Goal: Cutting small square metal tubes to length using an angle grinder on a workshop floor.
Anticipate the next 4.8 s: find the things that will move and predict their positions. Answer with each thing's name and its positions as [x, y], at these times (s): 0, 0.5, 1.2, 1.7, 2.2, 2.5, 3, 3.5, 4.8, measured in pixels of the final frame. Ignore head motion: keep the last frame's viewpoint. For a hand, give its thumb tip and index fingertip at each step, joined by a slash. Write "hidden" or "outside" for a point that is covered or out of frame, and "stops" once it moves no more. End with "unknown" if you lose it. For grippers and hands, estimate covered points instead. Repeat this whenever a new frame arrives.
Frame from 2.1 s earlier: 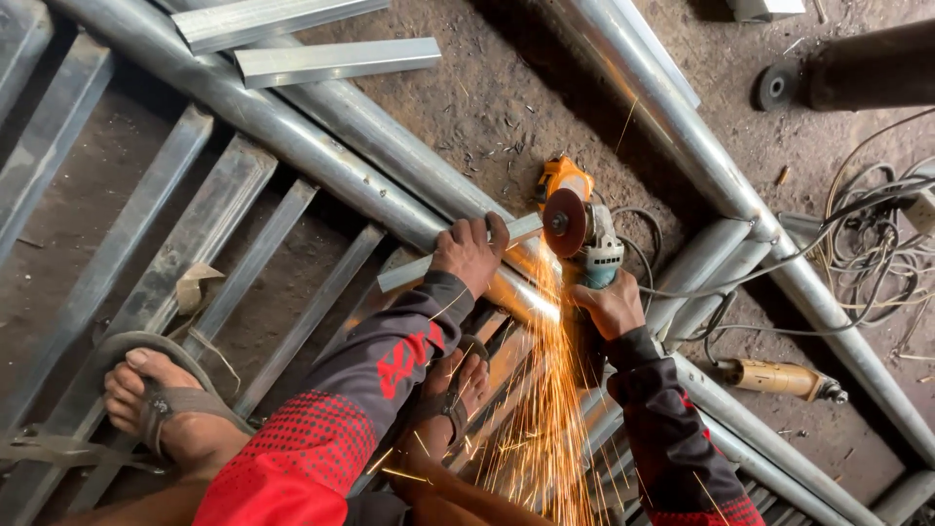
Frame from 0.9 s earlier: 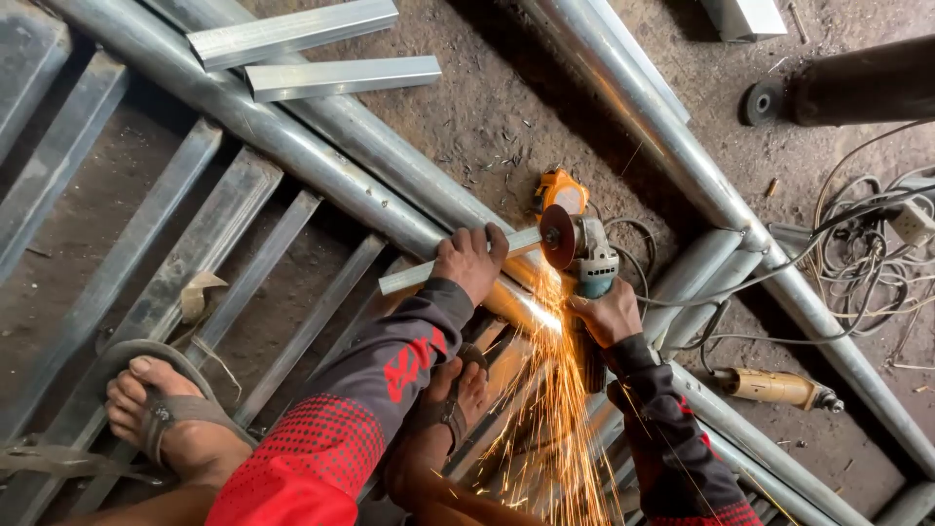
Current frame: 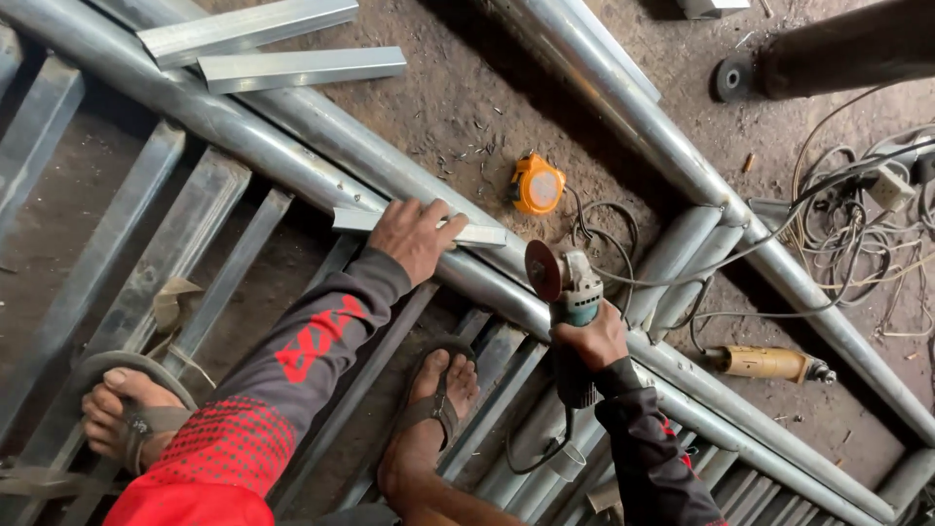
angle grinder: [574, 292] [559, 285] [557, 282] [553, 285] [554, 281] [551, 277] [552, 276] [556, 277] [567, 275]
right hand: [552, 325]/[573, 315] [537, 321]/[558, 306] [523, 314]/[551, 302] [531, 314]/[550, 302] [527, 317]/[548, 296] [520, 306]/[543, 294] [522, 308]/[543, 294] [526, 302]/[549, 294] [531, 307]/[556, 295]

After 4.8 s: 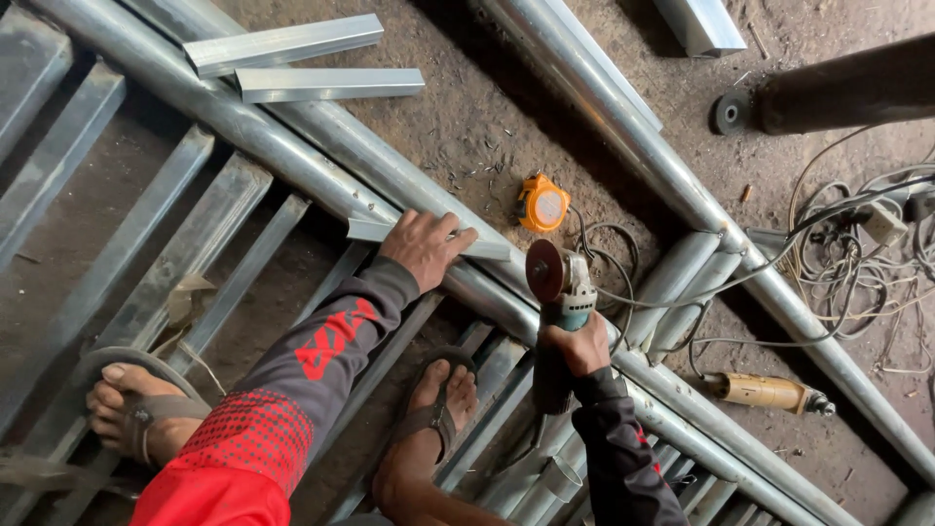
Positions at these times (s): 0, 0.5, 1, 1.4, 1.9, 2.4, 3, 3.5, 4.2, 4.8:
angle grinder: [570, 297] [575, 349] [561, 352] [565, 349] [567, 316] [567, 304] [569, 298] [570, 288] [571, 289] [578, 310]
short square metal tube: [430, 241] [442, 244] [440, 244] [440, 234] [442, 246] [442, 245] [441, 247] [441, 244] [443, 246] [448, 289]
left hand: [453, 245]/[472, 228] [448, 236]/[468, 220] [450, 234]/[459, 239] [451, 239]/[469, 213] [475, 253]/[468, 233] [467, 243]/[467, 234] [467, 241]/[465, 235] [463, 242]/[463, 239] [463, 244]/[465, 239] [465, 263]/[472, 243]
right hand: [534, 326]/[558, 316] [556, 371]/[561, 364] [543, 375]/[547, 371] [546, 374]/[551, 367] [536, 338]/[561, 329] [542, 330]/[564, 321] [542, 331]/[563, 308] [548, 314]/[568, 308] [542, 319]/[567, 302] [547, 328]/[568, 324]

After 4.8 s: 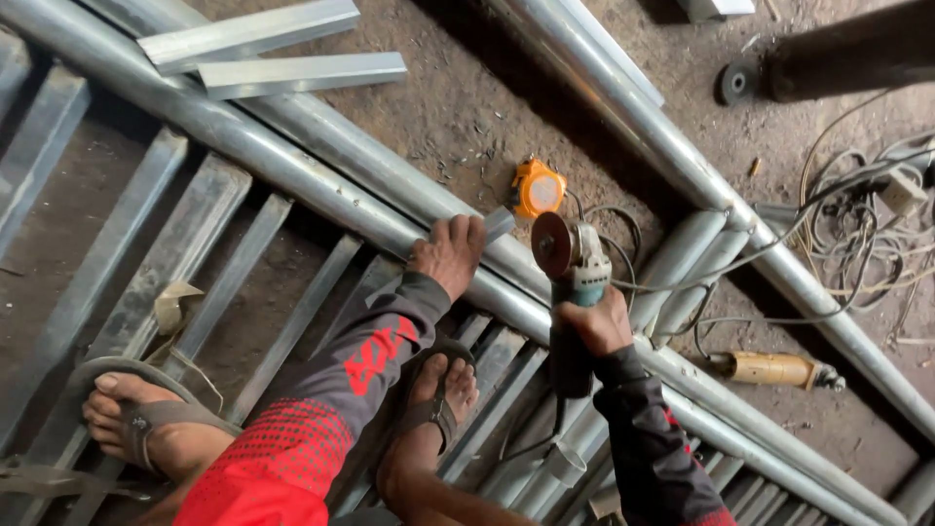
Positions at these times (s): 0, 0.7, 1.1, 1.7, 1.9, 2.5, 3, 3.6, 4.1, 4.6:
angle grinder: [580, 278] [565, 241] [566, 238] [568, 235] [569, 237] [566, 241] [568, 233] [574, 285] [560, 287] [559, 284]
short square metal tube: [444, 262] [443, 254] [444, 256] [445, 256] [445, 256] [444, 256] [442, 255] [419, 230] stops
left hand: [461, 234]/[467, 212] [457, 227]/[463, 211] [459, 228]/[464, 213] [465, 230]/[467, 220] [468, 230]/[464, 233] [464, 232]/[472, 219] [467, 231]/[472, 219] [458, 232]/[469, 212] [463, 239]/[478, 212] [452, 238]/[479, 215]
right hand: [548, 298]/[569, 293] [535, 276]/[557, 269] [536, 276]/[559, 268] [532, 268]/[561, 264] [535, 270]/[558, 264] [536, 270]/[560, 269] [547, 268]/[570, 258] [553, 317]/[574, 307] [537, 318]/[559, 304] [532, 320]/[552, 301]

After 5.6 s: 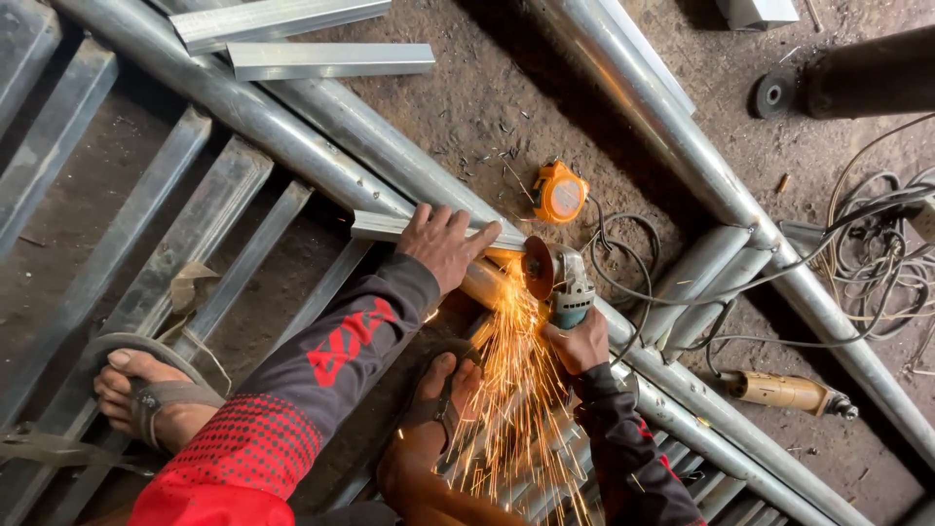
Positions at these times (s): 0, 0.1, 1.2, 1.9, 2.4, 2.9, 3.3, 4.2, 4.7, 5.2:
angle grinder: [567, 291] [565, 290] [569, 284] [585, 302] [600, 327] [612, 345] [598, 337] [575, 304] [575, 303] [580, 294]
short square metal tube: [438, 234] [439, 233] [442, 230] [421, 191] outside outside outside hidden hidden hidden
short square metal tube: [279, 18] [279, 18] [279, 18] [279, 18] [279, 18] [297, 1] [459, 221] [442, 242] stops
left hand: [472, 244]/[497, 220] [474, 241]/[499, 219] [468, 235]/[500, 215] [430, 194]/[473, 156] outside [349, 17]/[317, 13] [476, 212]/[465, 183] [477, 232]/[479, 222] [473, 232]/[476, 223] [469, 231]/[477, 224]
right hand: [530, 316]/[556, 307] [534, 312]/[557, 307] [537, 311]/[556, 304] [563, 335]/[568, 328] unknown

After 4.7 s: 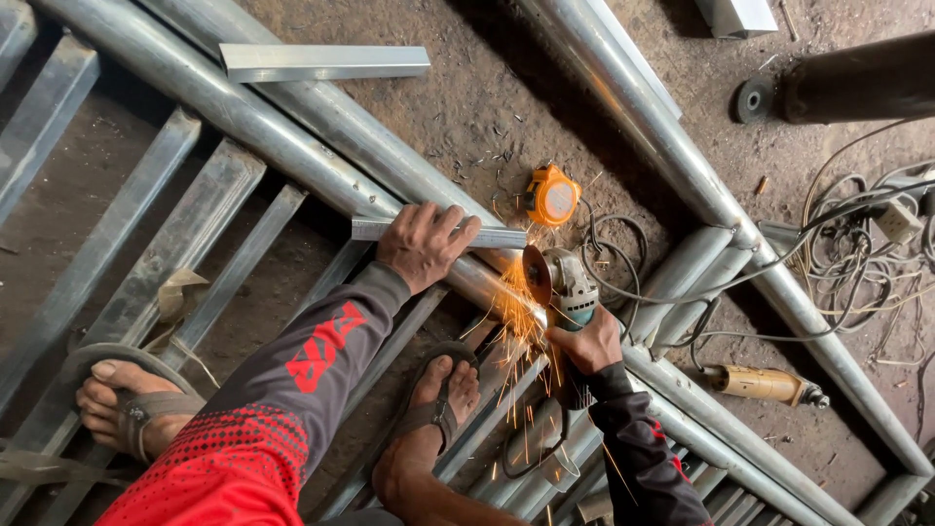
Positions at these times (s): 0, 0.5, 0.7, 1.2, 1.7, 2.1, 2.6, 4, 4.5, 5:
angle grinder: [568, 297] [573, 287] [572, 284] [572, 281] [572, 281] [595, 293] [580, 267] [576, 249] stops
short square metal tube: [440, 234] [438, 233] [437, 230] [436, 233] [437, 235] [441, 253] [466, 265] [464, 264] stops
left hand: [468, 225]/[470, 216] [464, 225]/[471, 217] [463, 225]/[471, 217] [461, 227]/[469, 218] [461, 224]/[470, 218] [461, 233]/[476, 207] [466, 247]/[472, 220] [468, 242]/[476, 220] [475, 245]/[474, 221] [474, 249]/[476, 218]
right hand: [538, 329]/[567, 323] [543, 317]/[567, 312] [547, 314]/[568, 308] [545, 309]/[566, 303] [553, 313]/[571, 300] [564, 319]/[582, 314] [549, 299]/[572, 293] [546, 283]/[570, 273] [549, 283]/[576, 277] [562, 270]/[585, 268]

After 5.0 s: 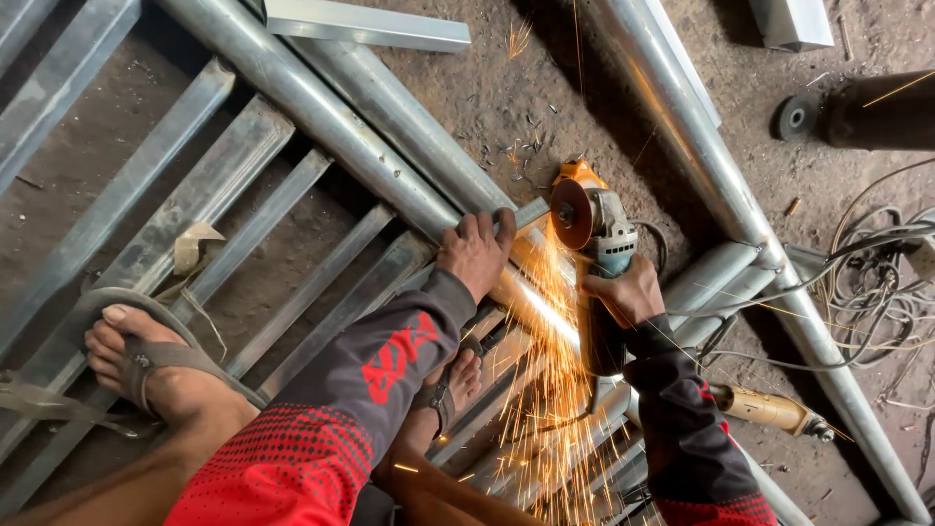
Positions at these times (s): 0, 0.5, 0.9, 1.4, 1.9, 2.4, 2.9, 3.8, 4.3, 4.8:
angle grinder: [603, 244] [601, 241] [604, 245] [611, 266] [590, 301] [586, 299] [589, 293] [584, 288] stops
short square metal tube: [478, 248] [478, 247] [480, 247] [478, 252] [462, 212] stops
right hand: [580, 267]/[604, 267] [576, 270]/[595, 267] [569, 271]/[596, 269] [579, 294]/[603, 288] [560, 325]/[583, 318] [560, 330]/[582, 321] [557, 319]/[578, 310] [556, 312]/[576, 308] stops

